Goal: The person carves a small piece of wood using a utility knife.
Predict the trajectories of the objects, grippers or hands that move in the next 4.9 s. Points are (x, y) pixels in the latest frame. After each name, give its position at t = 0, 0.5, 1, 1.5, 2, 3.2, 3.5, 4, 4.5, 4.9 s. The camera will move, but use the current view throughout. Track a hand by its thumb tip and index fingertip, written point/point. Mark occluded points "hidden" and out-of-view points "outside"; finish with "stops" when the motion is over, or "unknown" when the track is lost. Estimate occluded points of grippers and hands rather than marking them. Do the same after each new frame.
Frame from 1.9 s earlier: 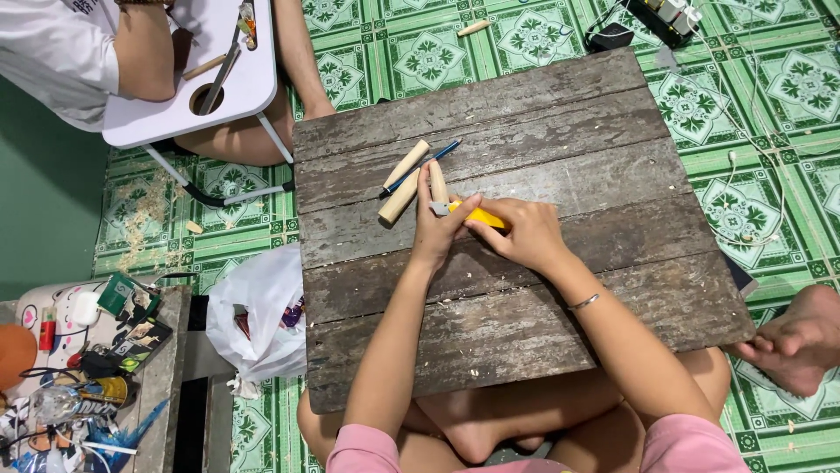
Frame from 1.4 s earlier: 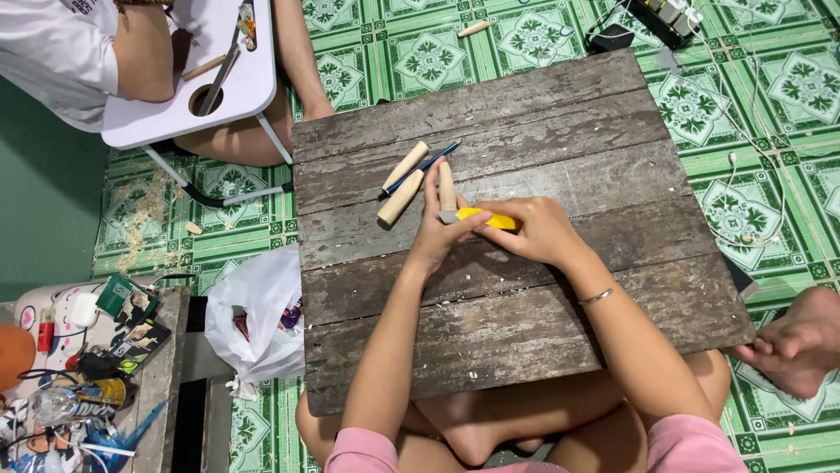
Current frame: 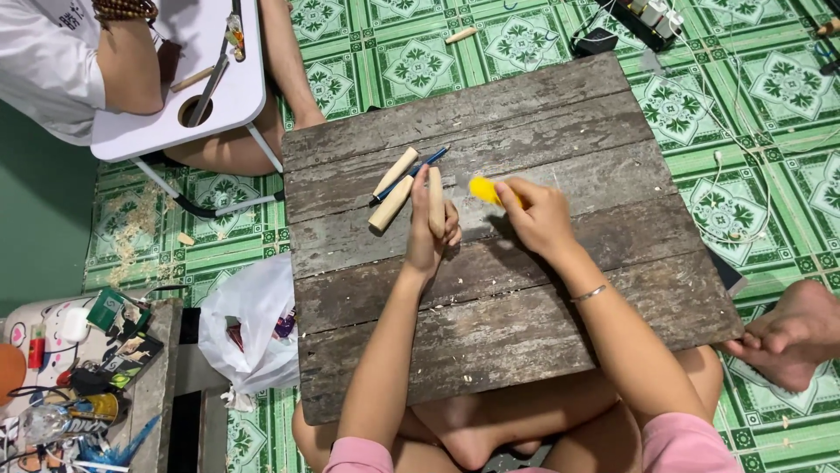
yellow utility knife: (491, 193) (474, 225) (475, 219) (474, 222) (473, 222) (463, 218) (462, 219) (474, 205) (471, 225) (473, 225)
left hand: (428, 191)/(428, 163) (428, 189)/(446, 163) (432, 190)/(443, 165) (433, 192)/(445, 167) (432, 191)/(447, 169) (423, 190)/(433, 168) (423, 190)/(431, 166) (422, 190)/(437, 166) (425, 186)/(438, 163) (431, 187)/(444, 165)
right hand: (498, 189)/(497, 195) (481, 203)/(491, 235) (485, 201)/(493, 228) (486, 202)/(495, 228) (480, 205)/(492, 225) (461, 230)/(456, 206) (457, 231)/(452, 206) (473, 204)/(480, 203) (478, 205)/(493, 231) (483, 202)/(494, 229)

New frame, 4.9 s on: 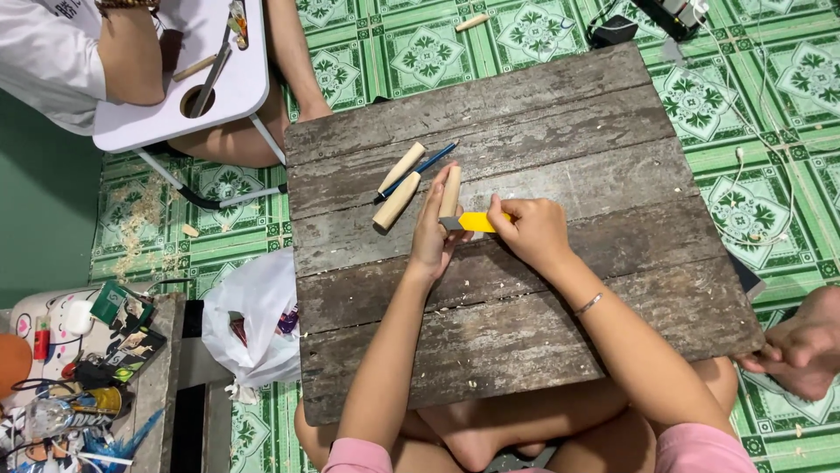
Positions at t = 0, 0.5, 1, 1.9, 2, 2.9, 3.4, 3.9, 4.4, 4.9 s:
yellow utility knife: (482, 222) (484, 219) (479, 215) (473, 219) (473, 217) (476, 221) (476, 215) (514, 183) (487, 223) (483, 219)
right hand: (493, 198)/(504, 227) (489, 199)/(500, 220) (477, 230)/(469, 204) (470, 229)/(464, 206) (469, 228)/(464, 204) (473, 231)/(472, 211) (473, 226)/(469, 203) (507, 192)/(515, 171) (495, 206)/(507, 225) (493, 205)/(504, 226)

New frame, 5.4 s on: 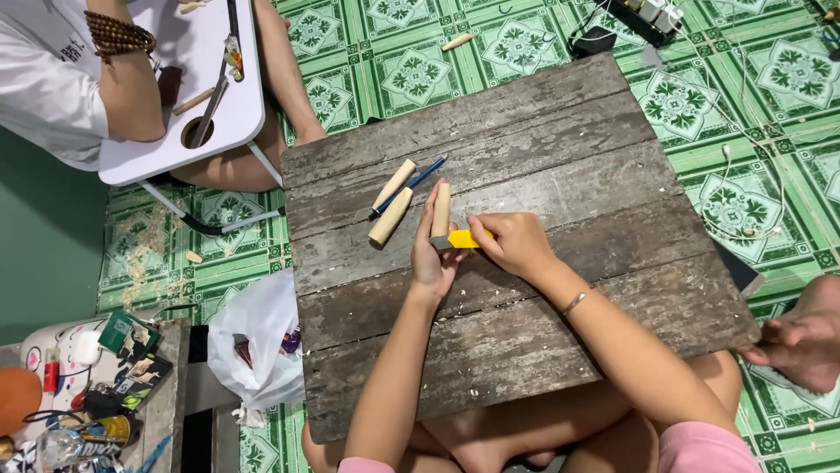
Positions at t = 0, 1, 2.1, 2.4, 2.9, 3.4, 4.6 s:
yellow utility knife: (471, 238) (485, 230) (532, 189) (486, 228) (485, 228) (485, 228) (476, 225)
right hand: (473, 220)/(487, 239) (485, 204)/(502, 233) (541, 164)/(541, 204) (483, 210)/(501, 234) (487, 205)/(503, 233) (479, 243)/(481, 217) (469, 241)/(464, 222)

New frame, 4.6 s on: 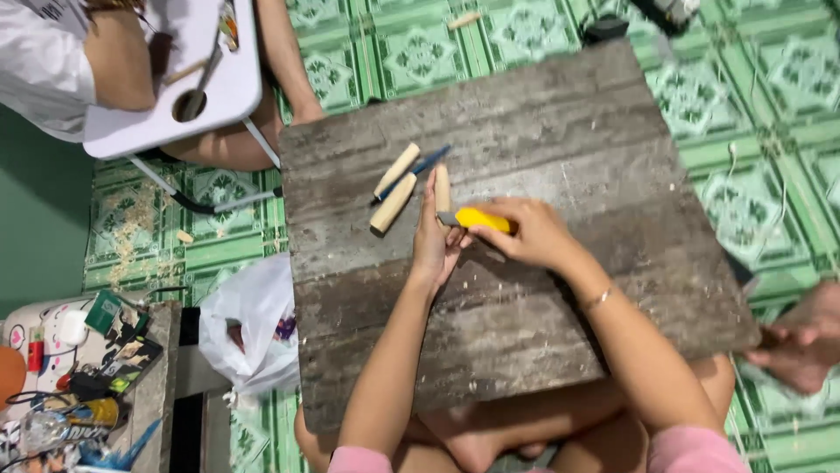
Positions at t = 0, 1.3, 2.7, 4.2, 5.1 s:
small pale wooden dowel: (442, 193) (450, 202) (465, 207) (463, 217) (466, 210)
left hand: (426, 194)/(435, 176) (431, 193)/(448, 169) (507, 238)/(465, 168) (508, 247)/(461, 177) (505, 243)/(463, 171)
right hand: (474, 236)/(470, 217) (484, 214)/(498, 235) (499, 203)/(511, 232) (506, 199)/(518, 232) (498, 205)/(519, 239)

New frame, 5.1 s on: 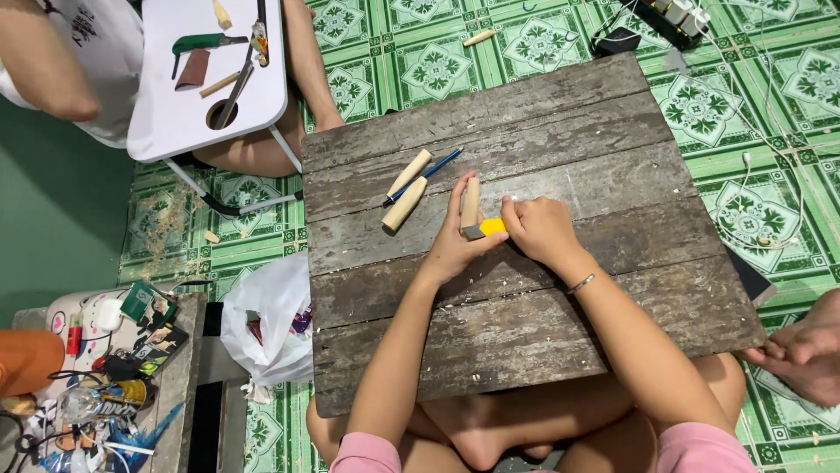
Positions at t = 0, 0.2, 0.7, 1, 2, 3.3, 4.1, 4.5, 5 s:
right hand: (502, 202)/(523, 234) (508, 197)/(523, 231) (512, 196)/(520, 231) (513, 192)/(520, 227) (507, 193)/(522, 230) (512, 194)/(525, 229) (511, 198)/(525, 233) (510, 194)/(524, 231) (515, 187)/(523, 225)

